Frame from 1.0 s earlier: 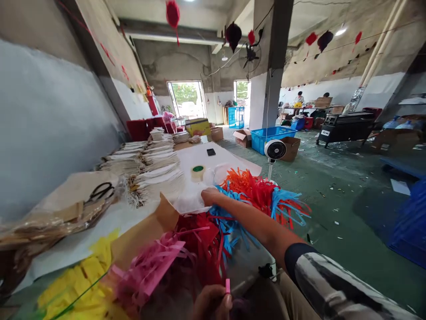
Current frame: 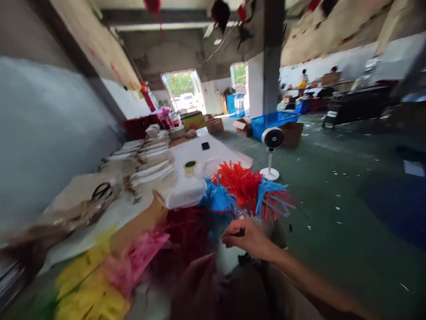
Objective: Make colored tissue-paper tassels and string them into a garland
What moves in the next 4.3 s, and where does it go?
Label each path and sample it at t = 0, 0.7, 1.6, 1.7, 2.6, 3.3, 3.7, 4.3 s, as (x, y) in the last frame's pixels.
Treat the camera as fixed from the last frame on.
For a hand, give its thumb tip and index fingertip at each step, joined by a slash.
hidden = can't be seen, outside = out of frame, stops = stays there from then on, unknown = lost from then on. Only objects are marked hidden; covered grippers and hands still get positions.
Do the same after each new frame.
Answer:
pink tissue-paper tassel: (222, 283) (206, 275) (210, 278) (210, 278) (231, 222) (232, 190) stops
pink fringed tissue-paper tassel: hidden hidden hidden hidden hidden hidden (136, 259) (134, 271)
left hand: (215, 258)/(215, 251) (213, 259)/(216, 259) (220, 265)/(217, 255) (220, 264)/(216, 254) (224, 267)/(225, 283) (183, 286)/(185, 292) (145, 282)/(145, 268) (124, 287)/(126, 286)
right hand: (220, 241)/(223, 243) (218, 255)/(217, 255) (220, 265)/(221, 261) (221, 265)/(220, 255) (241, 199)/(237, 201) (228, 231)/(217, 227) outside (151, 267)/(152, 269)

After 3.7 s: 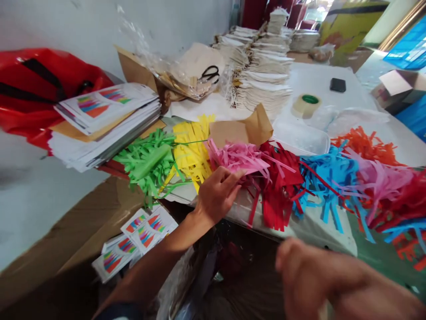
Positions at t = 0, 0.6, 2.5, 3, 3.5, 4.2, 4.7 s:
pink fringed tissue-paper tassel: (238, 160) (233, 168) hidden outside outside (344, 250) (342, 247)
left hand: (238, 184)/(243, 174) (224, 173)/(224, 173) (228, 163)/(235, 150) outside/(425, 285) outside (334, 300)/(352, 254) (322, 256)/(329, 254)
right hand: (270, 276)/(268, 291) (245, 177)/(243, 178) unknown

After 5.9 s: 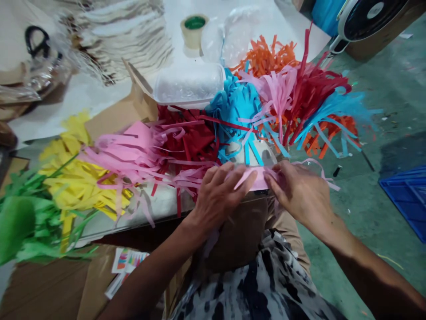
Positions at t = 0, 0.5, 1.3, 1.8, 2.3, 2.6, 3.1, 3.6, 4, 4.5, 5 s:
pink fringed tissue-paper tassel: (256, 179) (259, 176) (256, 178) (261, 186) (257, 181) (256, 180) (250, 179) (266, 179) (265, 179) (263, 187) (263, 192)
left hand: (241, 183)/(253, 174) (247, 190)/(261, 185) (250, 208)/(257, 198) (252, 205)/(259, 197) (240, 179)/(232, 184) (238, 176)/(232, 183) (230, 173)/(220, 178) (260, 204)/(263, 185) (256, 203)/(263, 188) (256, 207)/(263, 197) (247, 202)/(258, 198)
right hand: (271, 175)/(276, 174) (287, 203)/(273, 185) (279, 201)/(265, 190) (280, 199)/(271, 192) (277, 180)/(280, 182) (276, 177)/(283, 180) (275, 195)/(264, 184) (304, 185)/(298, 175) (280, 200)/(267, 185) (278, 200)/(268, 192) (284, 197)/(276, 193)

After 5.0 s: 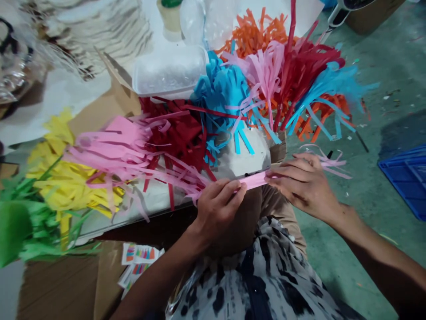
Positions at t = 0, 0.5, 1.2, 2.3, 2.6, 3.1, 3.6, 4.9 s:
pink fringed tissue-paper tassel: (254, 180) (250, 180) (255, 178) (255, 179) (255, 178) (254, 177) (251, 178) (242, 235)
left hand: (239, 192)/(248, 187) (233, 187)/(232, 188) (231, 182)/(228, 186) (248, 183)/(248, 185) (248, 180)/(247, 183) (241, 179)/(237, 181) (231, 180)/(234, 175) (265, 208)/(264, 204)
right hand: (275, 185)/(267, 181) (269, 177)/(273, 176) (277, 168)/(281, 166) (264, 181)/(261, 178) (266, 181)/(262, 178) (267, 173)/(269, 172) (278, 169)/(281, 165) (272, 187)/(267, 187)

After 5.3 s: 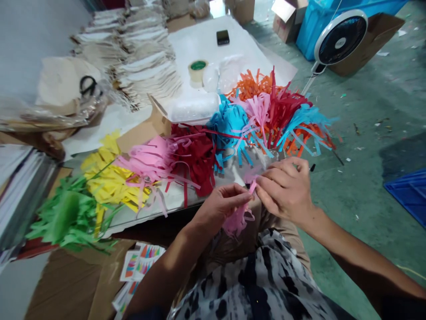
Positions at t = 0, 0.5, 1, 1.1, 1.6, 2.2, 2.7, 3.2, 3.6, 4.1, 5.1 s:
pink fringed tissue-paper tassel: (240, 215) (239, 200) (221, 196) (217, 197) (185, 198) (178, 202) (181, 199) (184, 199) (185, 201) (185, 202) (196, 197)
left hand: (255, 194)/(248, 200) (245, 177)/(239, 183) (232, 179)/(228, 184) (228, 184)/(223, 187) (194, 187)/(196, 187) (184, 190)/(188, 191) (187, 186)/(192, 188) (202, 189)/(205, 189) (206, 190)/(209, 191) (206, 193)/(209, 194) (214, 191)/(207, 190)
right hand: (257, 183)/(256, 187) (242, 169)/(246, 177) (215, 126)/(221, 137) (206, 113)/(209, 118) (207, 116)/(207, 111) (203, 118)/(202, 116) (194, 108)/(192, 106) (204, 185)/(209, 183) (209, 185)/(215, 186) (208, 190)/(212, 189) (213, 191)/(216, 190)

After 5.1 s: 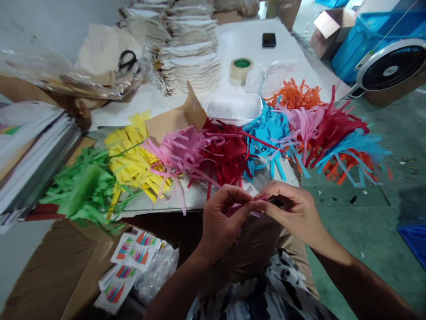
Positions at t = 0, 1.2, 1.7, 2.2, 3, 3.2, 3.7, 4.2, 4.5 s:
pink fringed tissue-paper tassel: (242, 209) hidden (283, 125) hidden hidden hidden hidden hidden hidden
yellow fringed tissue-paper sheet: hidden hidden (127, 154) (127, 154) (124, 167) (128, 168) (123, 161) (135, 161) (132, 156)
left hand: (259, 205)/(248, 201) (259, 217)/(258, 223) (148, 183)/(152, 182) (126, 174)/(130, 148) (57, 200)/(56, 188) (84, 196)/(80, 191) (107, 182)/(91, 168) (130, 179)/(106, 163) (134, 185)/(100, 157)

